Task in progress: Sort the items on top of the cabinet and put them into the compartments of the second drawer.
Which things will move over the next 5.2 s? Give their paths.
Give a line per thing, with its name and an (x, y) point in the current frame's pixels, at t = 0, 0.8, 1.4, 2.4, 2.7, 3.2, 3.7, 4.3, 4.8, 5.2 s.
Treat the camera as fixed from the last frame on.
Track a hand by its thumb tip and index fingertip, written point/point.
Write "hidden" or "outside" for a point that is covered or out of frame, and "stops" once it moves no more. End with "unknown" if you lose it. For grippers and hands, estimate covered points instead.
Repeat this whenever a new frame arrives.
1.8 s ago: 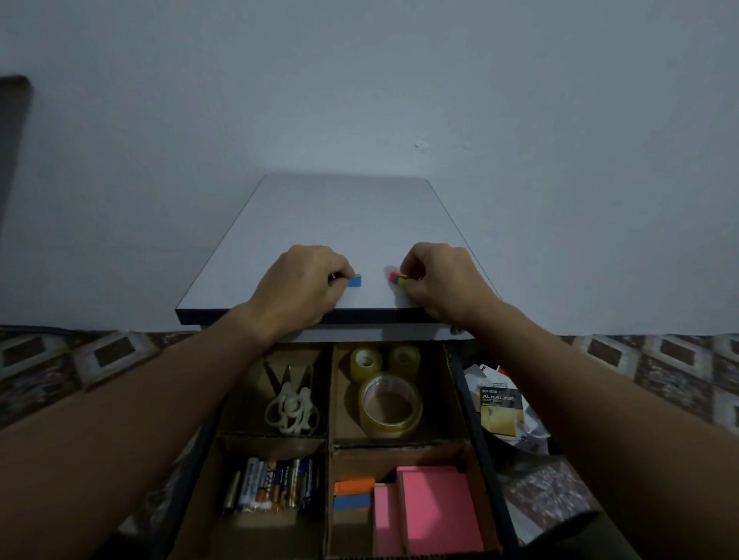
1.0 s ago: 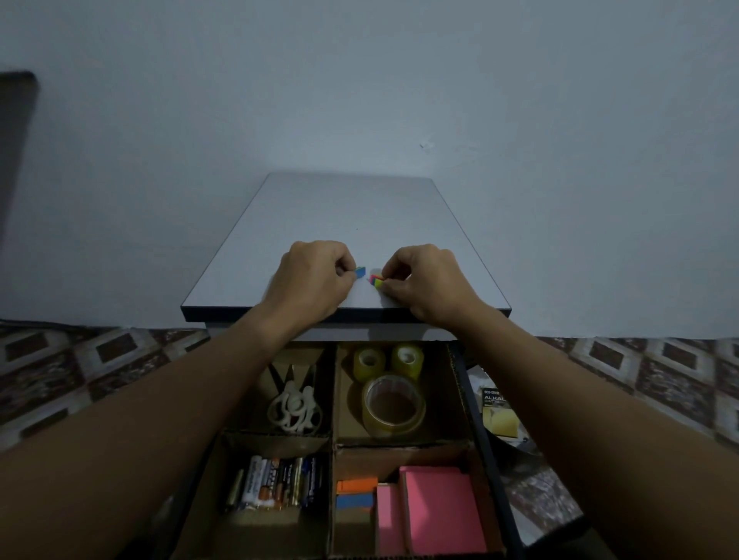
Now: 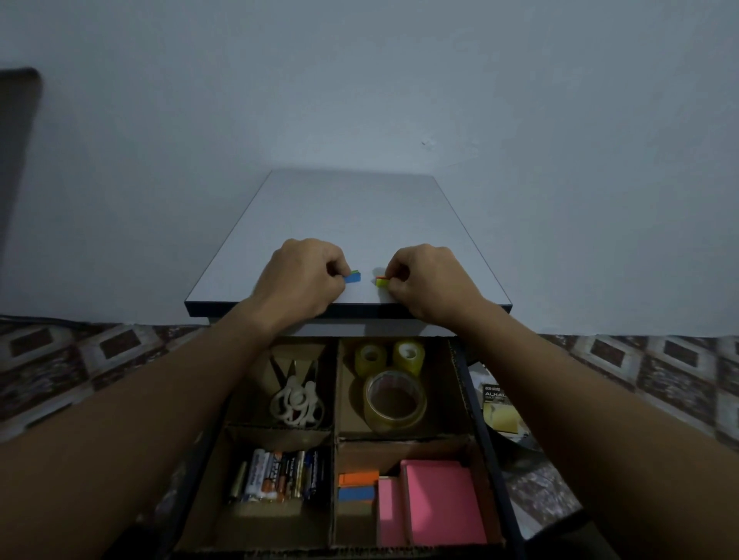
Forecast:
blue sticky note tabs: (351, 277) (315, 285) (304, 331) (303, 340) (303, 341) (344, 390) (357, 417) (354, 510) (350, 520) (347, 528)
yellow and pink sticky note tabs: (381, 282) (366, 413) (346, 507) (343, 514) (342, 514) (347, 510) stops
left hand: (337, 271)/(348, 272) (304, 286)/(312, 283) (296, 333)/(298, 332) (297, 340)/(301, 339) (295, 344)/(299, 342) (338, 389)/(345, 379) (357, 414)/(362, 388) (319, 365)/(325, 358) (326, 373)/(332, 366) (324, 372)/(331, 366)
right hand: (389, 276)/(389, 276) (374, 411)/(362, 407) (369, 497)/(354, 489) (372, 498)/(356, 504) (370, 508)/(353, 519) (394, 419)/(383, 430) (369, 418)/(373, 415) (376, 492)/(373, 499) (365, 501)/(366, 499) (368, 490)/(363, 494)

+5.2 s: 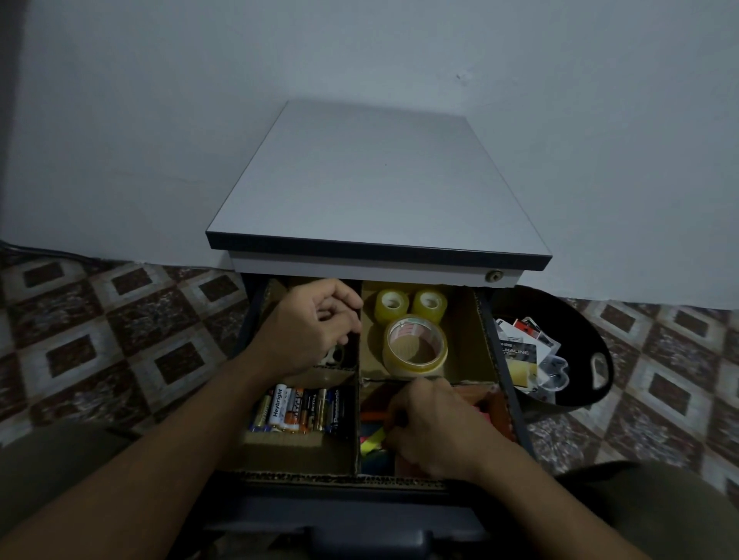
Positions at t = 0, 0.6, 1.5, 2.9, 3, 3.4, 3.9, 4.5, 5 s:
gray drawer with cardboard compartments: (358, 396) (358, 396) (358, 396) (358, 396) (358, 401) (360, 403) (361, 390) (368, 343) (370, 340)
left hand: (350, 313)/(357, 308) (352, 314)/(359, 310) (351, 320)/(357, 316) (317, 548)/(375, 378) outside/(376, 388) (308, 539)/(374, 377) (321, 480)/(356, 336) (336, 354)/(301, 266) (345, 354)/(317, 365)
right hand: (391, 427)/(385, 431) (398, 448)/(373, 460) (389, 422)/(370, 430) (406, 546)/(375, 378) (412, 559)/(373, 389) outside/(377, 390) (399, 514)/(406, 346) (396, 379)/(438, 302) (402, 371)/(427, 364)

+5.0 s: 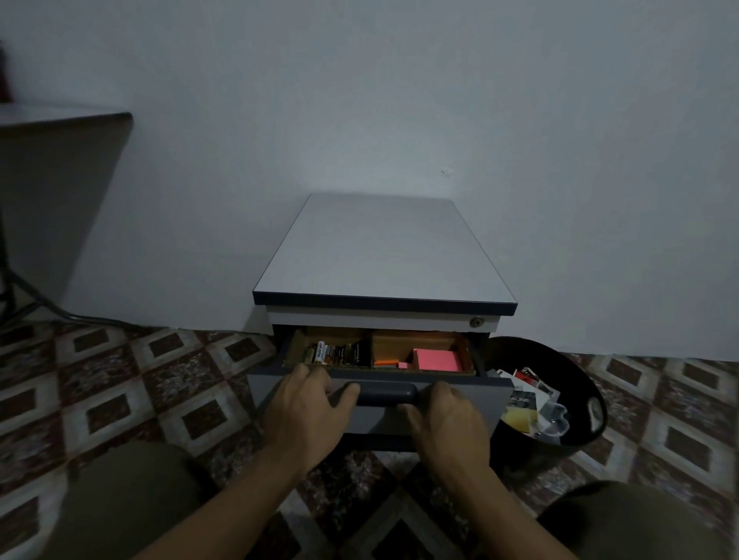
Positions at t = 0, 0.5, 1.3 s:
gray drawer with cardboard compartments: (378, 381) (379, 368) (379, 354)
left hand: (356, 384)/(334, 395) (363, 385)/(346, 364) (358, 354)/(348, 337)
right hand: (403, 400)/(424, 395) (397, 377)/(419, 368) (399, 344)/(418, 343)

